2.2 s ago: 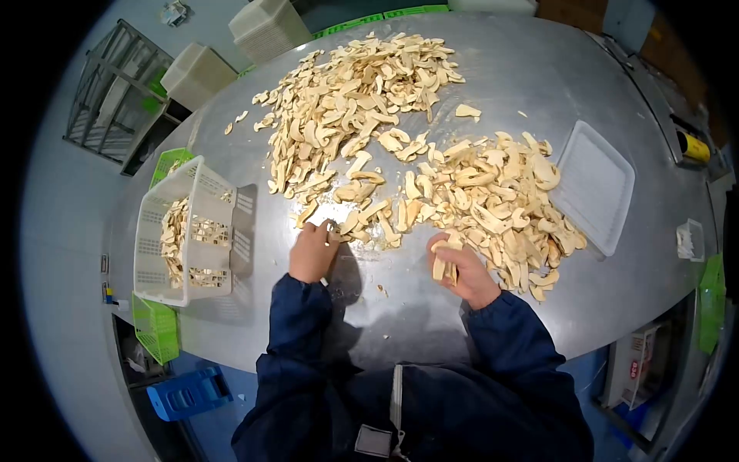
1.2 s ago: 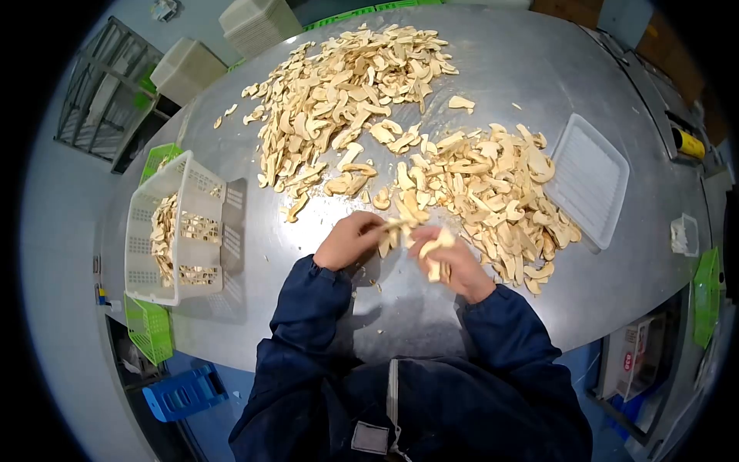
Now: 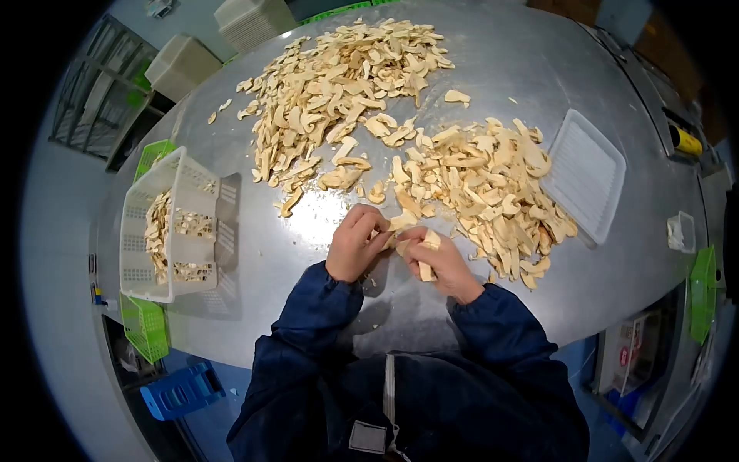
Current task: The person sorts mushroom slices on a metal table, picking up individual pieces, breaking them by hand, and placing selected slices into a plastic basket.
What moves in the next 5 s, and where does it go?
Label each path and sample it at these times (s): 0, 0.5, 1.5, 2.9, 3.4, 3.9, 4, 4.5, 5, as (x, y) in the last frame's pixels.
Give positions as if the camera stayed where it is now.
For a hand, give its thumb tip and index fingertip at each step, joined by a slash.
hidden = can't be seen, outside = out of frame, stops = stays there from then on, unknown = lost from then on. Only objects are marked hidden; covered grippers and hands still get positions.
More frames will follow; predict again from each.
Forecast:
handful of dried mushroom slices: (428, 255) (447, 242) (449, 245) (437, 257) (371, 263) (319, 259) (319, 258) (322, 270) (321, 265)
thin dried mushroom slice: (402, 222) (412, 238) (430, 236) hidden hidden hidden hidden hidden hidden
left hand: (387, 235)/(381, 227) (398, 244)/(398, 240) (416, 255)/(410, 258) (362, 216)/(361, 207) (355, 252)/(385, 255) (322, 235)/(344, 236) (320, 235)/(346, 232) (326, 252)/(345, 247) (329, 244)/(340, 240)
right hand: (412, 246)/(404, 237) (432, 229)/(434, 231) (442, 220)/(443, 220) (428, 234)/(425, 234) (358, 265)/(357, 243) (502, 226)/(497, 205) (521, 226)/(517, 205) (466, 218)/(475, 217) (456, 203)/(463, 208)

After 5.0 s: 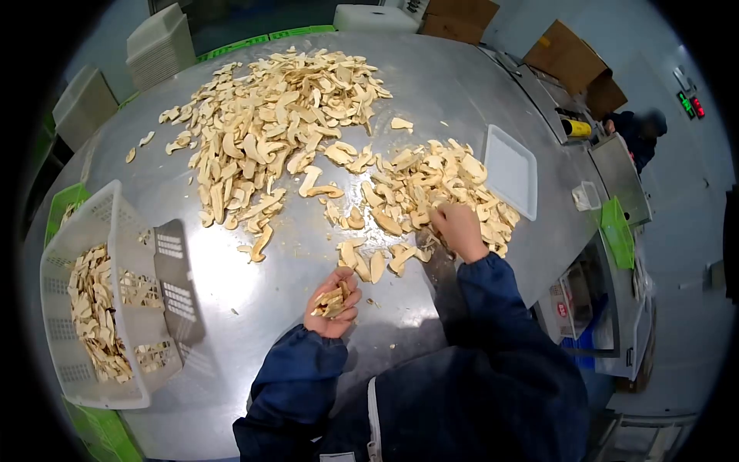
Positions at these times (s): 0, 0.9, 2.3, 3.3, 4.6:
handful of dried mushroom slices: (330, 301) (322, 296) (349, 305) (318, 301) (314, 285)
left hand: (332, 277)/(347, 269) (321, 272)/(334, 262) (348, 283)/(346, 271) (313, 278)/(320, 268) (292, 266)/(308, 256)
right hand: (437, 213)/(441, 217) (376, 177)/(388, 177) (363, 282)/(364, 285) (378, 282)/(365, 266) (275, 154)/(271, 140)

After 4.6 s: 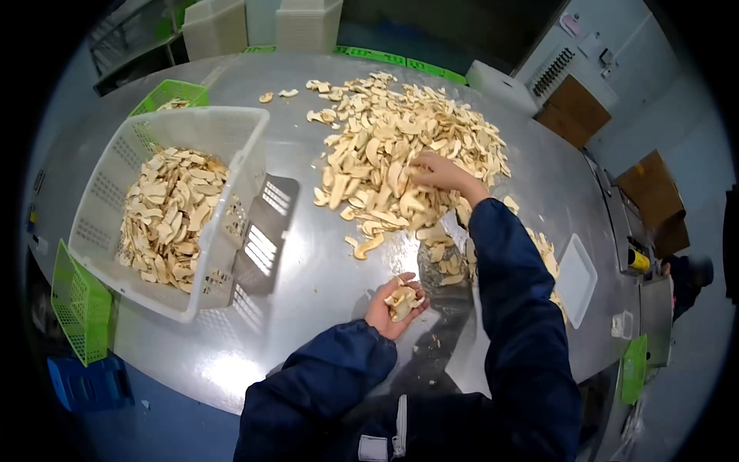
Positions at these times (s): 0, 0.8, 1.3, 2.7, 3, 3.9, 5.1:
handful of dried mushroom slices: (402, 301) (413, 325) (413, 337) (420, 354) (418, 348) (393, 310) (410, 327)
left hand: (392, 278)/(409, 276) (422, 303)/(434, 296) (432, 316)/(436, 310) (439, 341)/(447, 346) (435, 332)/(443, 330) (388, 279)/(398, 267) (428, 313)/(424, 297)
right hand: (415, 179)/(412, 165) (452, 269)/(449, 266) (459, 314)/(455, 295) (485, 307)/(481, 314) (455, 303)/(462, 291) (448, 311)/(455, 306) (437, 322)/(439, 327)

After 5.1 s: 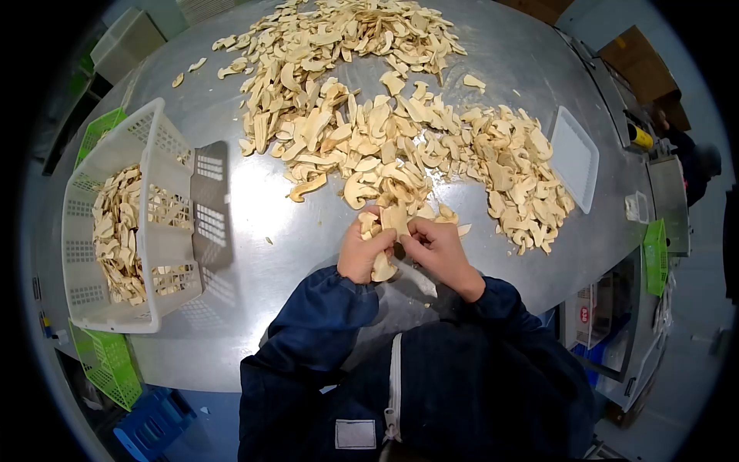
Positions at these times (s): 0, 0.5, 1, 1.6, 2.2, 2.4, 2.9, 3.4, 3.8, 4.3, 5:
handful of dried mushroom slices: (378, 252) (377, 251) (398, 249) (381, 249) (384, 261) (385, 263) (344, 246) (354, 244) (362, 243) (371, 241) (358, 237)
flat dried mushroom slice: (395, 221) (408, 217) (413, 227) hidden hidden hidden hidden hidden hidden hidden hidden
narrow dried mushroom slice: hidden hidden hidden (458, 232) (410, 236) (407, 241) hidden hidden hidden hidden hidden
left hand: (392, 230)/(385, 212) (392, 228)/(385, 213) (412, 254)/(405, 232) (398, 234)/(390, 218) (395, 234)/(396, 217) (401, 239)/(400, 219) (350, 209)/(350, 193) (91, 267)/(62, 258) (365, 232)/(365, 206) (380, 234)/(389, 221) (376, 232)/(380, 210)
right hand: (406, 239)/(411, 243) (406, 234)/(414, 245) (415, 236)/(420, 248) (469, 233)/(470, 223) (423, 243)/(424, 250) (416, 253)/(420, 260) (452, 221)/(446, 205) (450, 183)/(450, 183) (427, 182)/(427, 186) (401, 251)/(405, 258) (414, 217)/(410, 231)

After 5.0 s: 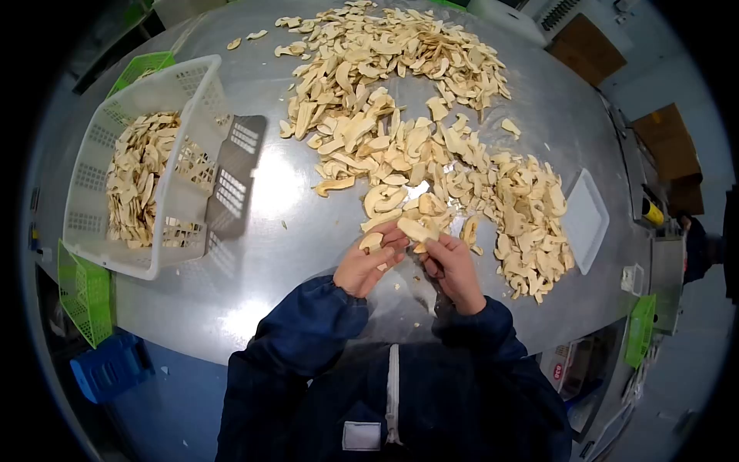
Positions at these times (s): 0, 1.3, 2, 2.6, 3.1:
handful of dried mushroom slices: (373, 245) (329, 236) (343, 240) (344, 240) (351, 239)
curved dried mushroom slice: (380, 200) (380, 200) (394, 198) (347, 236) (348, 245)
left hand: (392, 244)/(399, 225) (315, 211)/(339, 191) (329, 212)/(342, 193) (326, 212)/(348, 192) (327, 212)/(352, 200)
right hand: (429, 239)/(421, 251) (405, 203)/(409, 197) (400, 205)/(406, 197) (399, 201)/(412, 195) (396, 192)/(405, 182)

